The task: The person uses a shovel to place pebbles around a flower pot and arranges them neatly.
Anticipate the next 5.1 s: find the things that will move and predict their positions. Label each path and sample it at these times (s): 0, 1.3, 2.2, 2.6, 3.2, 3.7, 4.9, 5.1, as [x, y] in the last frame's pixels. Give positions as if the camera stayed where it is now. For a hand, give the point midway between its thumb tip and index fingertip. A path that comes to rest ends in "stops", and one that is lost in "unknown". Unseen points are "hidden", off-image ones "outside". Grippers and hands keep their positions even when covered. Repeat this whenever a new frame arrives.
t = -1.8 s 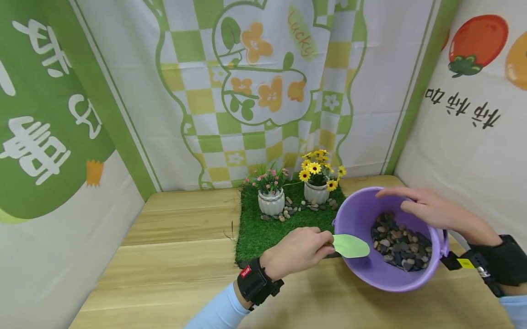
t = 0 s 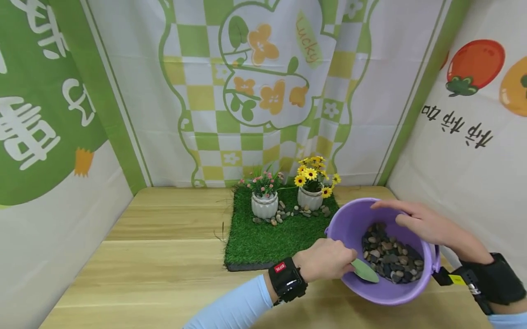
small green shovel with wooden handle: [361, 269] [373, 261] [380, 248] [369, 243] [347, 237] [333, 235] [272, 225] [265, 225]
dark gray pebble: hidden hidden [403, 245] [393, 239] [370, 232] [354, 228] [289, 216] [281, 217]
left hand: [341, 266] [351, 261] [360, 254] [351, 249] [327, 246] [311, 241] [257, 234] [249, 234]

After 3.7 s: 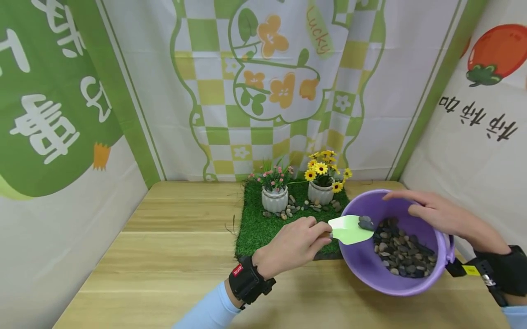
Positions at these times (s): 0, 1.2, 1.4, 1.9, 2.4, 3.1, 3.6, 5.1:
small green shovel with wooden handle: [344, 229] [283, 219] [275, 219] [260, 218] [255, 217] [255, 219] [253, 214] [261, 205]
dark gray pebble: [366, 223] [300, 211] [291, 211] [274, 211] [268, 210] [267, 213] [266, 208] [272, 220]
left hand: [322, 235] [267, 228] [260, 228] [246, 226] [242, 224] [243, 224] [240, 221] [244, 213]

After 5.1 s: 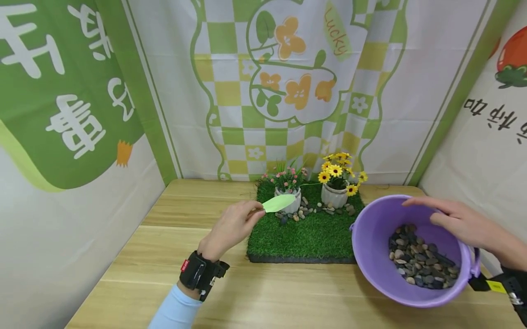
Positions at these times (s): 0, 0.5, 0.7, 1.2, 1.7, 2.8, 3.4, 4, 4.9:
small green shovel with wooden handle: [274, 205] [264, 205] [260, 203] [248, 200] [241, 195] [227, 201] [225, 204] [223, 208] [225, 210]
purple plastic bucket of pebbles: [413, 250] [415, 248] [417, 247] [419, 244] [428, 240] [443, 239] [450, 242] [454, 243] [463, 248]
left hand: [257, 212] [249, 213] [246, 212] [234, 210] [229, 204] [219, 209] [217, 212] [216, 218] [218, 218]
right hand: [403, 207] [408, 205] [410, 204] [413, 202] [427, 200] [446, 204] [455, 204] [464, 206] [479, 213]

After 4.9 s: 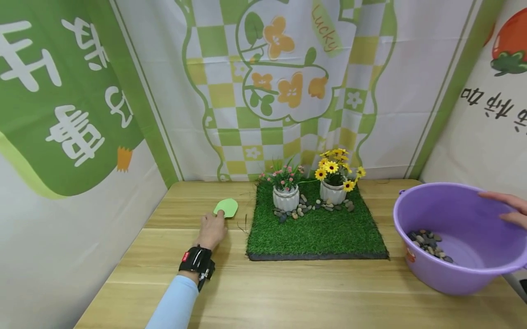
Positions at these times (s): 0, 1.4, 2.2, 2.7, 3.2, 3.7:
purple plastic bucket of pebbles: [461, 239] [470, 245] [476, 248] stops
left hand: [218, 218] [219, 218] [258, 217] [292, 218] [332, 215] [375, 224]
right hand: [475, 204] [495, 219] unknown

